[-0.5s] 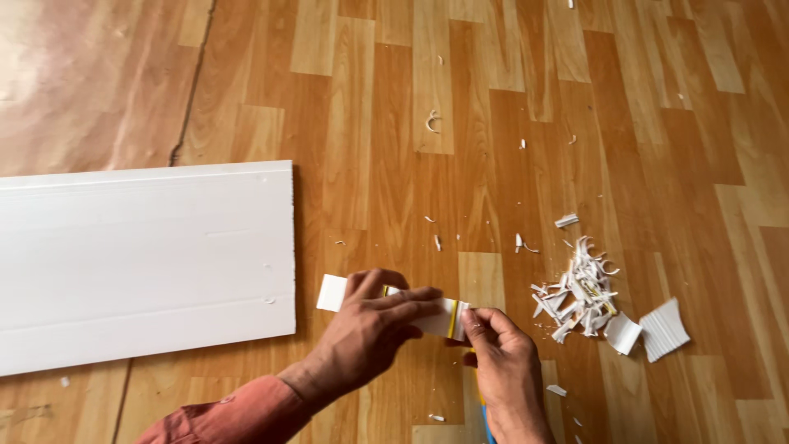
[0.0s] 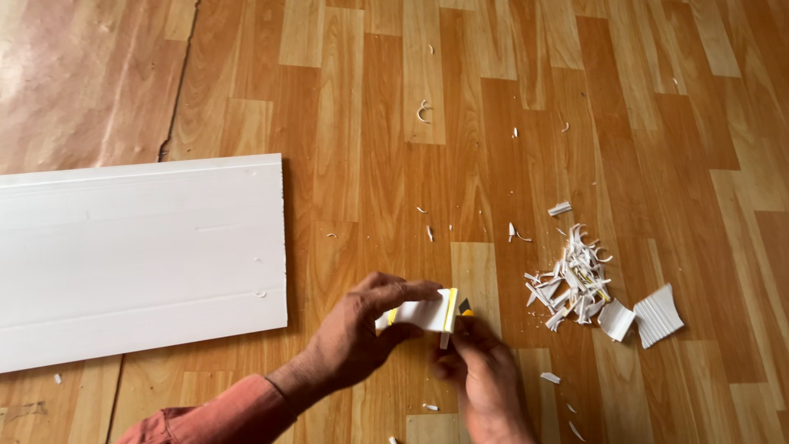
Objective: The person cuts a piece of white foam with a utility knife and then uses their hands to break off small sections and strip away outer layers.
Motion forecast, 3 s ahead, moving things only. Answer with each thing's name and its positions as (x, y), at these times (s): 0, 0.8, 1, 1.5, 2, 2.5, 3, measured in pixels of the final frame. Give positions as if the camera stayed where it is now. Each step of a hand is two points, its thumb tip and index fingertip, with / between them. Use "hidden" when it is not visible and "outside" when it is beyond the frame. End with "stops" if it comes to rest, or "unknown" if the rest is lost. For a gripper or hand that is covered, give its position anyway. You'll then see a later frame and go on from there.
white foam strip with yellow stripe: (417, 313) (348, 295) stops
yellow and blue utility knife: (469, 318) (491, 354) (417, 367) (405, 357) (398, 353) (399, 341) (402, 354)
small narrow white foam offcut: (445, 339) (486, 327) (494, 325) stops
left hand: (421, 336)/(433, 292) (365, 324)/(394, 300) (371, 321)/(392, 296) (374, 321)/(386, 296) (377, 322)/(390, 299) (376, 319)/(388, 296) (377, 312)/(386, 297)
right hand: (454, 330)/(443, 321) (477, 334)/(495, 324) (414, 334)/(412, 333) (402, 319)/(398, 331) (402, 320)/(392, 327) (400, 334)/(393, 337) (403, 354)/(403, 354)

